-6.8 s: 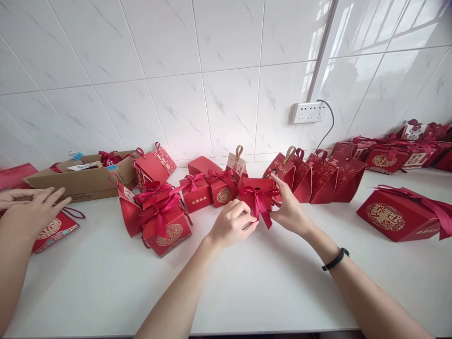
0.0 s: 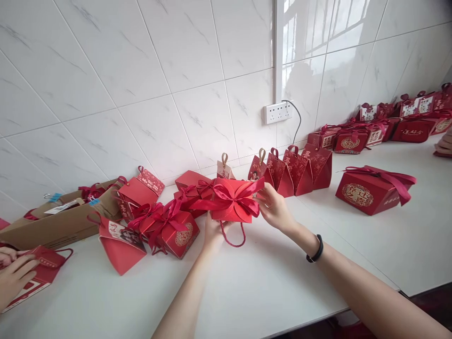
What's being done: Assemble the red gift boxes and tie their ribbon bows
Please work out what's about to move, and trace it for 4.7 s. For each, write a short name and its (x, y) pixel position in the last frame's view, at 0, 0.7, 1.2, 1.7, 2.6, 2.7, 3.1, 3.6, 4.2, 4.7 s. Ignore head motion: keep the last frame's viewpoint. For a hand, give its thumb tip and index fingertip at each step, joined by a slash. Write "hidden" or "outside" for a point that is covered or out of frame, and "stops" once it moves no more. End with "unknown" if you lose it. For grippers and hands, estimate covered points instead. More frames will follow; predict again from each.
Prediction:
red gift box with ribbon and cord handle: (232, 202) (231, 219) (237, 217) (238, 215) (239, 218) (235, 221) (228, 233) (232, 236) (237, 237) (235, 247)
right hand: (254, 197)/(250, 190) (249, 218)/(246, 208) (235, 217)/(243, 192) (248, 194)/(253, 206) (269, 177)/(273, 186) (275, 175)/(279, 184) (280, 171)/(284, 180) (236, 219)/(231, 213) (235, 203)/(240, 214) (254, 224)/(265, 227)

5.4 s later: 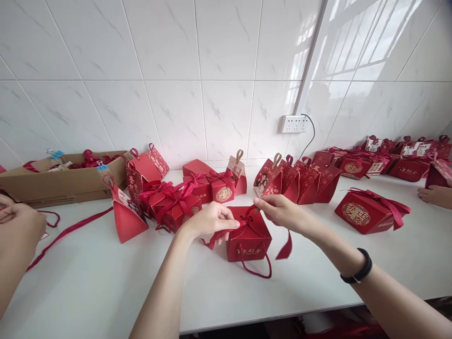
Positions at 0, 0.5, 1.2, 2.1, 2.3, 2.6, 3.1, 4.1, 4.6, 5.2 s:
red gift box with ribbon and cord handle: (248, 234) (245, 237) (256, 224) (247, 240) (247, 241) (248, 242) (247, 245) (247, 246) (246, 242) (253, 251)
left hand: (241, 225)/(229, 230) (232, 227)/(221, 230) (296, 292)/(317, 318) (245, 220)/(242, 224) (242, 220)/(240, 226) (240, 224)/(239, 228) (242, 225)/(239, 229) (241, 219)/(239, 225) (229, 208)/(229, 213) (222, 170)/(226, 176)
right hand: (250, 203)/(268, 214) (266, 217)/(269, 227) (241, 184)/(256, 195) (253, 217)/(252, 224) (251, 221)/(253, 229) (253, 225)/(250, 226) (252, 226)/(255, 231) (252, 228)/(257, 230) (263, 198)/(267, 214) (277, 172)/(280, 181)

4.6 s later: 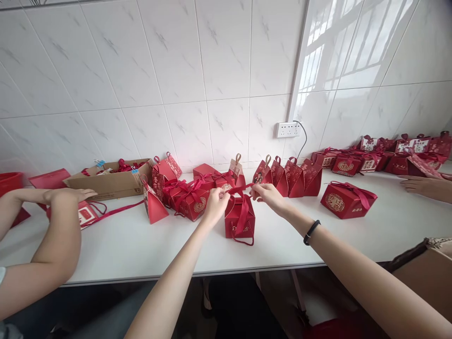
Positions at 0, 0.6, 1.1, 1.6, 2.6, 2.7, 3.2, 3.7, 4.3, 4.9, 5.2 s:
red gift box with ribbon and cord handle: (239, 218) (240, 219) (241, 219) (241, 217) (239, 219) (240, 218) (240, 217) (240, 219) (245, 218) (243, 204) (243, 202)
left hand: (227, 195)/(227, 198) (219, 166)/(222, 171) (239, 160)/(238, 161) (254, 166)/(248, 173) (228, 180)/(239, 175) (227, 179)/(235, 173) (209, 204)/(208, 204) (207, 226)/(204, 221) (238, 205)/(225, 212) (234, 193)/(223, 198) (233, 194)/(222, 200)
right hand: (249, 186)/(253, 197) (254, 167)/(256, 172) (242, 159)/(240, 162) (234, 159)/(233, 164) (237, 182)/(235, 184) (239, 186)/(235, 183) (286, 197)/(283, 203) (287, 209)/(288, 214) (247, 207)/(263, 208) (247, 183)/(254, 192) (250, 185)/(257, 194)

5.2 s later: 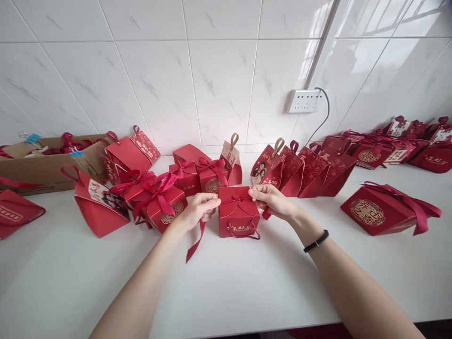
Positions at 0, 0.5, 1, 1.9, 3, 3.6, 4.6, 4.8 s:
red gift box with ribbon and cord handle: (238, 213) (243, 214) (243, 217) (244, 221) stops
black wristband: hidden hidden hidden hidden (306, 287) (347, 246) (350, 241) (350, 241)
left hand: (223, 202)/(206, 208) (228, 205)/(222, 204) (230, 212)/(226, 210) (249, 188)/(244, 183) (276, 290)/(271, 299) (225, 199)/(227, 193) (227, 212)/(215, 223) (230, 211)/(214, 223)
right hand: (251, 191)/(259, 201) (264, 194)/(261, 200) (242, 195)/(235, 194) (257, 183)/(248, 186) (347, 312)/(316, 297) (338, 223)/(329, 216) (253, 200)/(264, 207) (253, 202)/(271, 210)

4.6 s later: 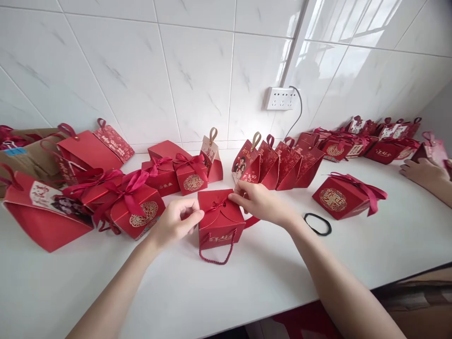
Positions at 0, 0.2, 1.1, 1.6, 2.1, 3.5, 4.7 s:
red gift box with ribbon and cord handle: (220, 218) (221, 218) (219, 220) (215, 221) (217, 222) (217, 225) (217, 228)
left hand: (204, 209)/(190, 221) (206, 208)/(190, 222) (205, 212)/(194, 225) (183, 216)/(174, 231) (195, 207)/(192, 201) (218, 196)/(223, 193) (215, 190)/(223, 189)
right hand: (230, 195)/(241, 201) (230, 197)/(248, 203) (297, 154)/(293, 150) (239, 208)/(239, 208) (232, 202)/(229, 194) (230, 199)/(233, 194) (235, 193)/(237, 199)

